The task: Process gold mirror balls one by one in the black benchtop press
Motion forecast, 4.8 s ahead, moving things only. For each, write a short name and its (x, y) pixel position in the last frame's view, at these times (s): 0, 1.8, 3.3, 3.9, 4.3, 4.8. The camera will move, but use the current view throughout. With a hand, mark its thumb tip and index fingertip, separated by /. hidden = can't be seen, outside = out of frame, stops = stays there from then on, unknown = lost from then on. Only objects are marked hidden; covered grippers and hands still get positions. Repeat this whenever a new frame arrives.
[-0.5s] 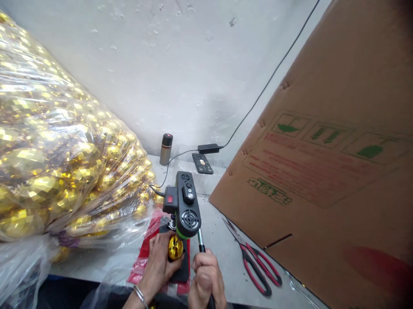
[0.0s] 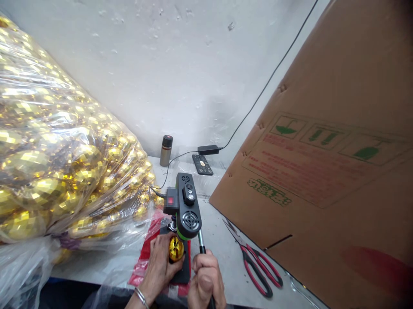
press lever with black grip: (203, 252) (205, 248) (208, 245) (204, 251) stops
gold mirror ball: hidden (144, 216) (173, 253) (175, 251) stops
left hand: (178, 256)/(176, 239) (153, 218)/(151, 211) (175, 260)/(173, 239) (178, 259)/(176, 240) (179, 257)/(176, 242) (178, 257)/(176, 244)
right hand: (206, 273)/(191, 282) (210, 255)/(197, 284) (212, 254)/(198, 279) (211, 269)/(194, 288) (206, 271)/(192, 287) (210, 271)/(193, 284)

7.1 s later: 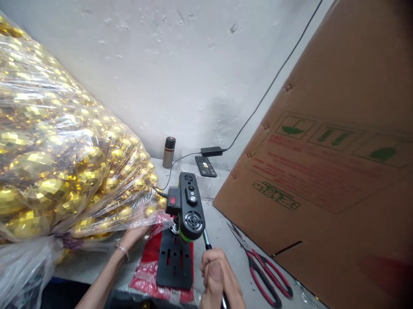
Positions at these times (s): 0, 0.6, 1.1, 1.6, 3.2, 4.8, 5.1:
gold mirror ball: hidden (172, 250) (175, 257) (177, 258) (178, 254) hidden hidden
gold mirror ball: hidden (147, 212) (147, 212) (147, 212) (147, 212) hidden (157, 241)
left hand: (157, 213)/(153, 209) (177, 256)/(170, 237) (180, 264)/(176, 243) (182, 266)/(179, 245) (181, 262)/(180, 247) (154, 214)/(155, 207) (161, 236)/(159, 231)
right hand: (216, 256)/(203, 288) (214, 259)/(202, 281) (213, 261)/(202, 286) (212, 261)/(201, 286) (210, 279)/(194, 292) (214, 258)/(199, 285) (217, 250)/(204, 275)

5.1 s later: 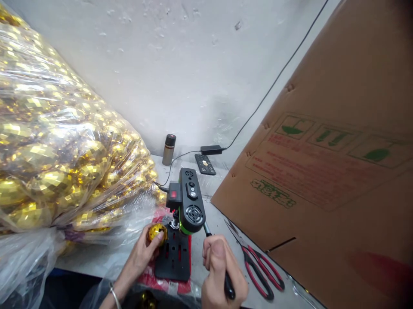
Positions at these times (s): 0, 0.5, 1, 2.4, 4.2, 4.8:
press lever with black grip: (210, 238) (210, 239) (206, 246) (204, 249) (208, 245) (210, 240)
gold mirror ball: (157, 234) (174, 248) (176, 245) (175, 246) hidden hidden
gold mirror ball: hidden (143, 209) (143, 209) (143, 209) (150, 226) (174, 244)
left hand: (160, 230)/(158, 226) (173, 257)/(176, 236) (179, 257)/(178, 238) (179, 256)/(180, 238) (152, 221)/(149, 216) (174, 252)/(173, 232)
right hand: (215, 243)/(202, 265) (215, 247)/(201, 266) (212, 261)/(197, 283) (209, 271)/(193, 280) (208, 256)/(199, 277) (210, 251)/(200, 269)

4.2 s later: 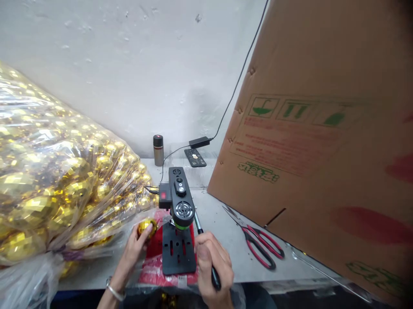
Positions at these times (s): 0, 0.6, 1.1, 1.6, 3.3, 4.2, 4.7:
press lever with black grip: (201, 234) (202, 230) (202, 231) (202, 239) (198, 243) (201, 233) (201, 234)
gold mirror ball: (146, 229) (173, 241) (178, 240) (178, 238) (178, 240) hidden hidden
left hand: (151, 224)/(150, 220) (179, 248)/(175, 230) (185, 250)/(182, 233) (186, 252)/(182, 235) (185, 252)/(181, 235) (150, 211)/(152, 205) (159, 226)/(156, 219)
right hand: (202, 244)/(196, 265) (203, 239)/(196, 258) (203, 243)/(196, 261) (209, 257)/(196, 271) (204, 265)/(192, 273) (204, 241)/(196, 265) (203, 245)/(197, 267)

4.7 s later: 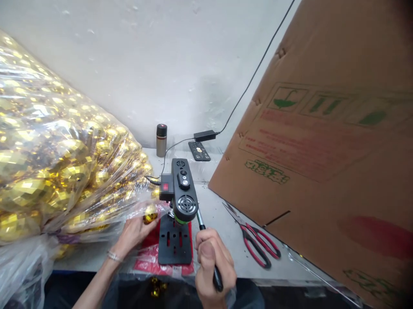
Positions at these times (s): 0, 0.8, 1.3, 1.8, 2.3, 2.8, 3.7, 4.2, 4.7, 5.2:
gold mirror ball: (150, 215) (174, 233) (176, 235) (177, 235) (177, 234) (177, 234) (173, 273) hidden hidden hidden
gold mirror ball: hidden hidden hidden hidden hidden (153, 192) (153, 192) (152, 199) (150, 206) (170, 234)
left hand: (157, 216)/(155, 209) (176, 239)/(176, 229) (181, 238)/(176, 226) (181, 238)/(177, 227) (180, 238)/(177, 226) (182, 238)/(177, 228) (174, 275)/(171, 252) (163, 186)/(161, 184) (158, 206)/(154, 204) (174, 236)/(169, 222)
right hand: (204, 242)/(197, 264) (204, 244)/(195, 261) (204, 249)/(194, 265) (203, 256)/(192, 266) (207, 257)/(191, 267) (208, 240)/(195, 262) (207, 238)/(194, 256) (206, 239)/(195, 260) (205, 238)/(196, 257) (207, 235)/(195, 252)

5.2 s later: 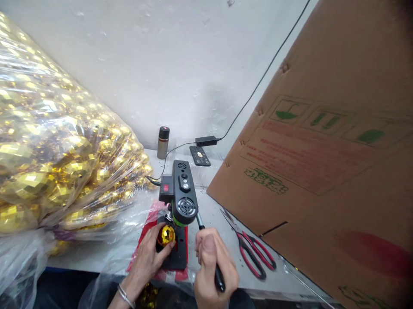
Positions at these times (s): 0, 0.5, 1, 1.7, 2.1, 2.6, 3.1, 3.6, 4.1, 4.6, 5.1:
press lever with black grip: (202, 230) (202, 231) (199, 239) (199, 238) (199, 239) (198, 240) (193, 242) (201, 233) stops
gold mirror ball: (166, 236) (173, 238) (172, 236) (173, 236) (172, 236) (171, 237) (171, 237) (162, 272) hidden hidden hidden
gold mirror ball: hidden hidden hidden hidden hidden hidden hidden hidden (137, 200) (155, 232) hidden
left hand: (169, 239)/(166, 225) (175, 243)/(174, 229) (175, 244)/(174, 229) (176, 244)/(174, 230) (176, 242)/(174, 231) (176, 242)/(174, 230) (178, 242)/(174, 231) (162, 259)/(161, 236) (143, 201)/(142, 202) (159, 230)/(156, 221) unknown
right hand: (205, 240)/(192, 255) (203, 241)/(193, 259) (203, 254)/(190, 271) (204, 257)/(187, 271) (204, 257)/(187, 271) (203, 257)/(187, 268) (194, 262)/(181, 269) (203, 240)/(192, 260) (201, 245)/(190, 265) stops

